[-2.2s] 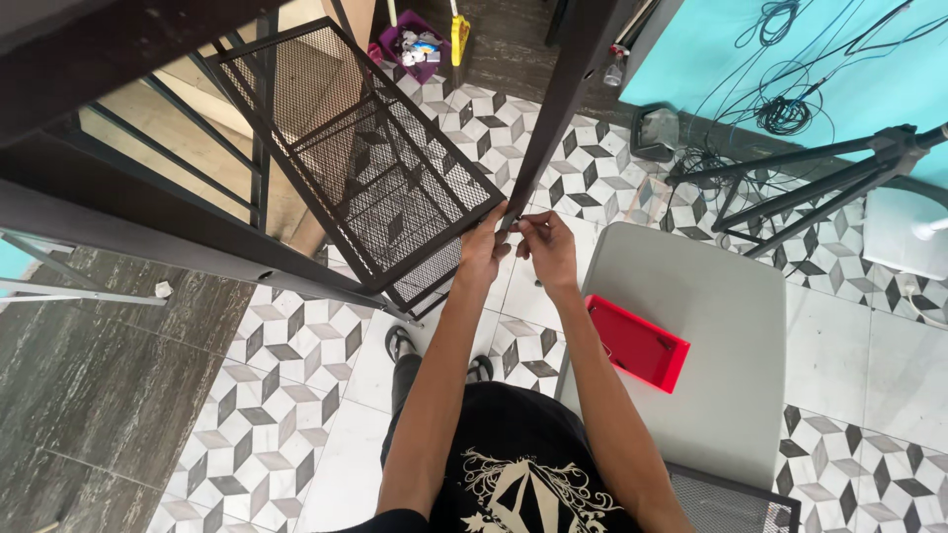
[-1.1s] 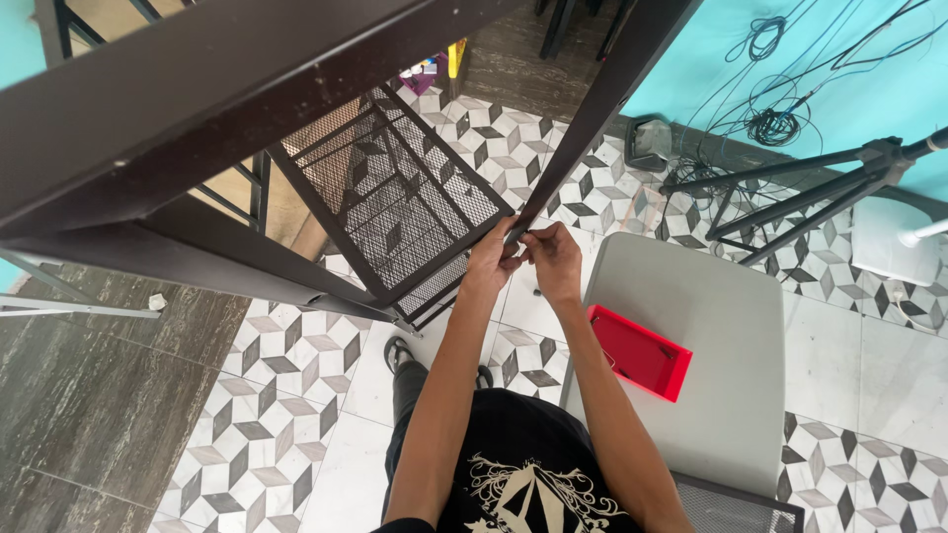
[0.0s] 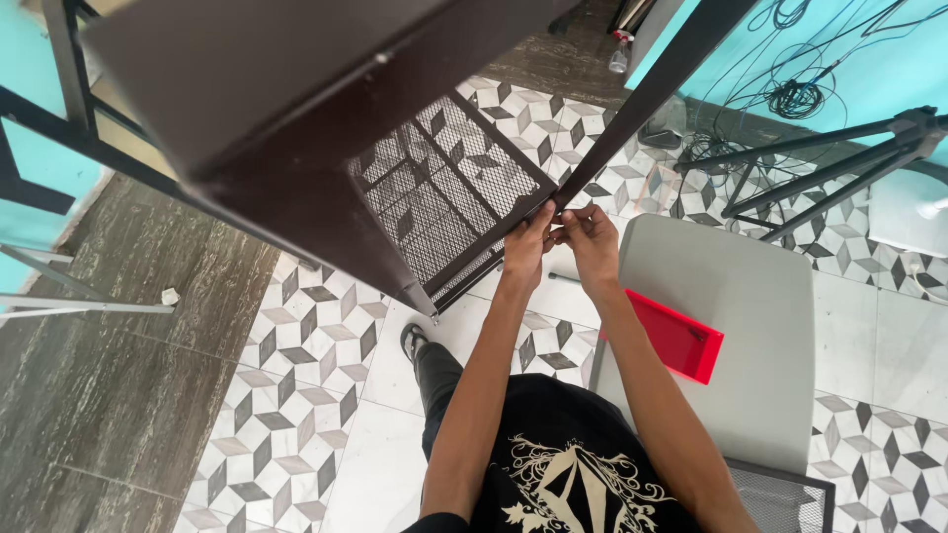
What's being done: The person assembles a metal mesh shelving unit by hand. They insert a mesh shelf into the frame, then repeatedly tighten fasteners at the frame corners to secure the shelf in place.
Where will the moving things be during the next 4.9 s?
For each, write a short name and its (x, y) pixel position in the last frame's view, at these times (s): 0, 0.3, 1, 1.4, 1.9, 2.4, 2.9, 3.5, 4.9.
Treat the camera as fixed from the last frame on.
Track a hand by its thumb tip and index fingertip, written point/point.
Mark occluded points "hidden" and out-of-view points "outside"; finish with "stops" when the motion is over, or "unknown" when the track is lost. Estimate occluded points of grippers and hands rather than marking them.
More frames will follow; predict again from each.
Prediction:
black metal mesh shelf: (432, 178) (454, 182) (436, 177) (436, 189) (513, 198) (508, 205) (491, 191) (443, 171) (423, 153)
left hand: (549, 203)/(549, 210) (546, 202)/(549, 209) (541, 208)/(539, 214) (539, 212)/(538, 217) (543, 208)/(547, 218) (540, 206)/(544, 218) (541, 202)/(543, 219) (559, 212)/(554, 211) (534, 230)/(532, 218)
right hand: (566, 214)/(568, 218) (568, 213)/(569, 217) (571, 207)/(566, 222) (568, 213)/(573, 215) (576, 209)/(579, 213) (573, 211)/(576, 216) (570, 209)/(573, 214) (580, 210)/(569, 224) (573, 228)/(561, 248)

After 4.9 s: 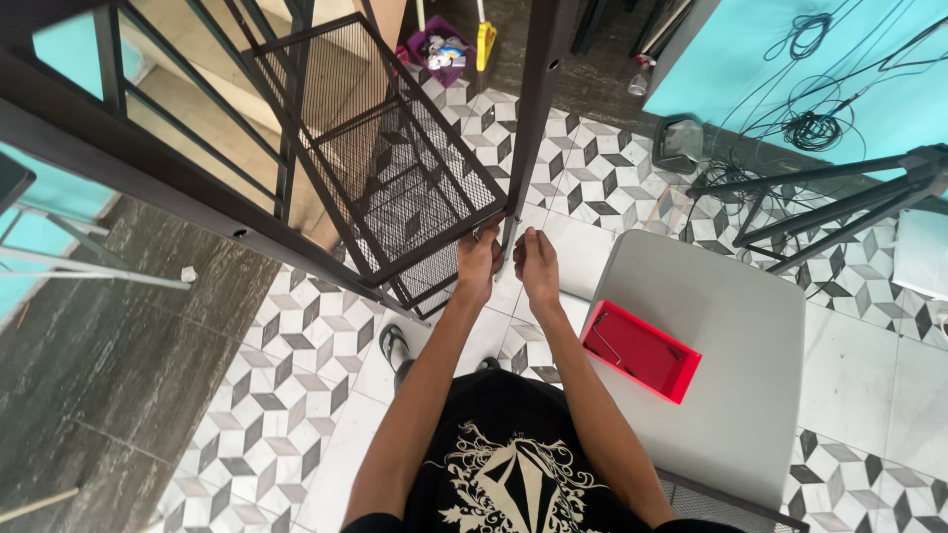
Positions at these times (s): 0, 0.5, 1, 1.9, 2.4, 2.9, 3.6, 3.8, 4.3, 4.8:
black metal mesh shelf: (376, 145) (346, 154) (346, 154) (303, 116) (311, 99) (301, 94) stops
left hand: (495, 228)/(496, 216) (451, 279)/(469, 268) (332, 313)/(326, 294) (348, 248)/(347, 239) (351, 245)/(359, 236) stops
right hand: (530, 228)/(519, 246) (457, 306)/(457, 298) (400, 315)/(402, 309) (375, 257)/(382, 259) (373, 259)/(382, 266) (374, 257)/(377, 261) (376, 257)/(379, 259) (377, 258)/(381, 259) stops

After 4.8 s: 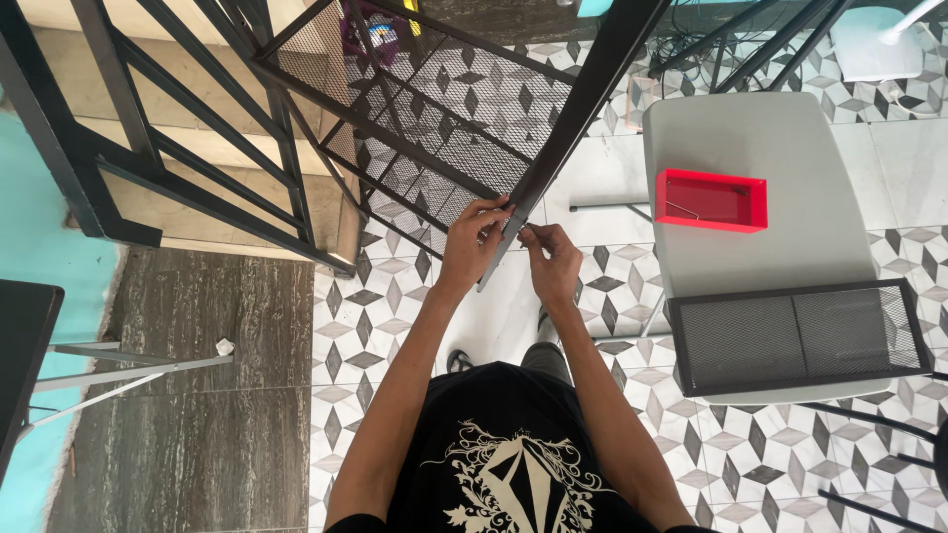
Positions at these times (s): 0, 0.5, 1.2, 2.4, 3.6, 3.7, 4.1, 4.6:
black metal mesh shelf: (413, 87) (417, 87) (418, 91) (432, 92) (438, 95) stops
left hand: (501, 223)/(513, 208) (498, 226)/(515, 209) (500, 233)/(513, 210) (517, 242)/(517, 251) (520, 203)/(517, 208) stops
right hand: (525, 232)/(528, 234) (530, 226)/(537, 224) (537, 219)/(531, 227) (544, 253)/(538, 240) (566, 235)/(562, 227) (566, 233)/(563, 228) (564, 230)/(560, 227) (561, 219)/(557, 222)

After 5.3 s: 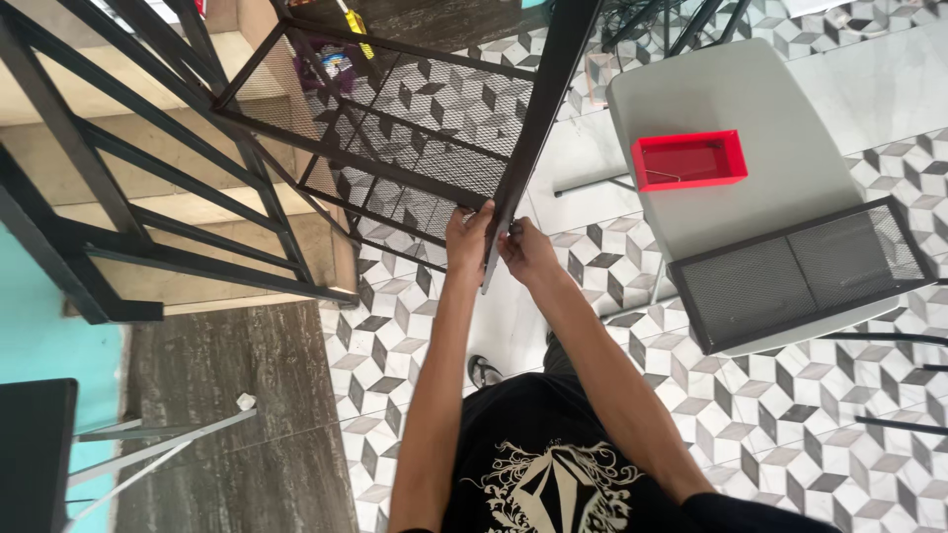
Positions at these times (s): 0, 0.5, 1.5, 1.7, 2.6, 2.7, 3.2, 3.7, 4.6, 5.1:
black metal mesh shelf: (385, 114) (383, 130) (396, 177) (398, 182) (396, 180) (400, 183) (403, 184) (398, 174) stops
small hex key: (512, 228) (578, 237) (578, 182) (579, 181) (571, 182) (573, 182) (588, 185) (579, 186) (565, 187) (568, 187)
left hand: (485, 209)/(481, 209) (476, 216)/(460, 215) (544, 254)/(531, 247) (533, 198)/(527, 195) (543, 198)/(518, 195) (552, 199)/(518, 197) (555, 199)/(519, 194) (520, 188)/(517, 181) (507, 195)/(514, 188) (504, 198)/(513, 191)
right hand: (519, 217)/(515, 224) (570, 238)/(563, 241) (569, 182)/(568, 185) (570, 184)/(569, 187) (562, 185)/(562, 187) (565, 188)/(564, 187) (581, 199)/(579, 191) (581, 192)/(582, 189) (571, 187)/(561, 192) (573, 191)/(571, 195)

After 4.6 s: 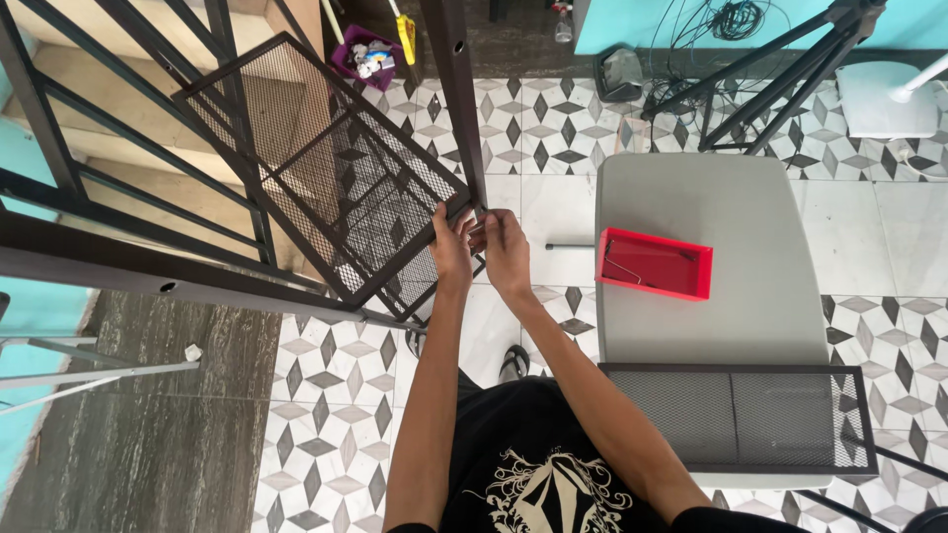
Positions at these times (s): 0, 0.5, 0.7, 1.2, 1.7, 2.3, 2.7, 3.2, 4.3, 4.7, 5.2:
small hex key: (486, 216) (483, 217) (503, 207) (500, 205) (498, 206) (502, 224) (502, 238) (505, 213) (490, 211) (484, 216) (493, 213)
left hand: (439, 207)/(456, 203) (435, 209)/(452, 205) (434, 211)/(450, 205) (432, 208)/(444, 206) (432, 210)/(444, 204) (486, 225)/(487, 227) (490, 235)/(495, 232) (447, 217)/(461, 212) (448, 198)/(469, 199) stops
right hand: (490, 218)/(482, 220) (485, 221)/(486, 225) (497, 205)/(486, 223) (487, 210)/(497, 191) (503, 212)/(497, 204) (505, 233)/(505, 223) (500, 241)/(500, 231) (503, 226)/(507, 216) (493, 214)/(502, 219) (494, 207)/(490, 213) (489, 209)/(492, 209)

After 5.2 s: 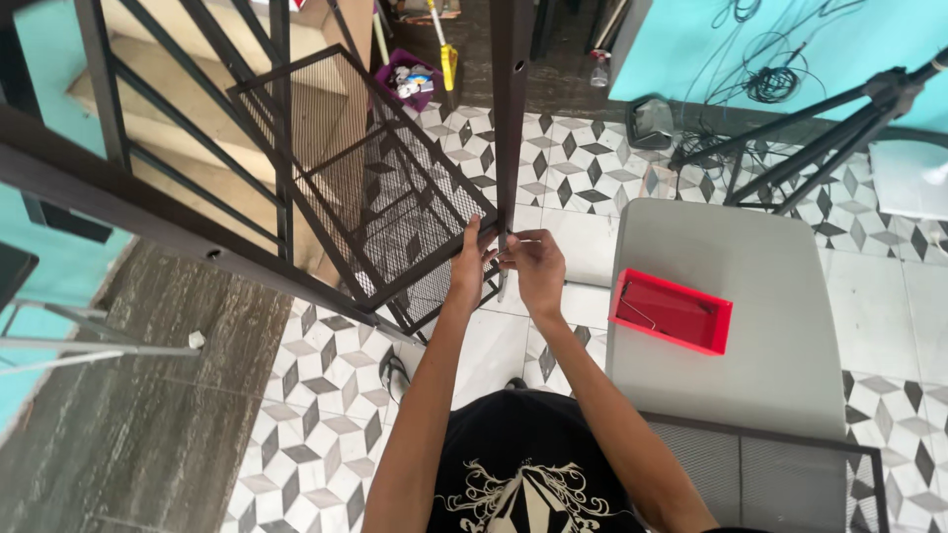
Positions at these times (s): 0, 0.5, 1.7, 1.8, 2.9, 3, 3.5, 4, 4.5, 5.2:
black metal mesh shelf: (361, 170) (367, 178) (375, 185) (372, 181) (368, 173) (366, 171) (364, 173) (360, 170) (326, 156) (324, 156)
small hex key: (514, 241) (503, 251) (514, 255) (510, 254) (495, 239) (494, 237) (497, 238) (527, 217) (498, 225) (502, 215)
right hand: (511, 236)/(513, 238) (507, 257)/(513, 252) (515, 250)/(524, 260) (513, 251)/(504, 267) (514, 226)/(494, 234) (514, 225)/(492, 235) (497, 241)/(505, 238) (532, 215)/(514, 233) (510, 215)/(505, 212) (499, 224)/(494, 211)

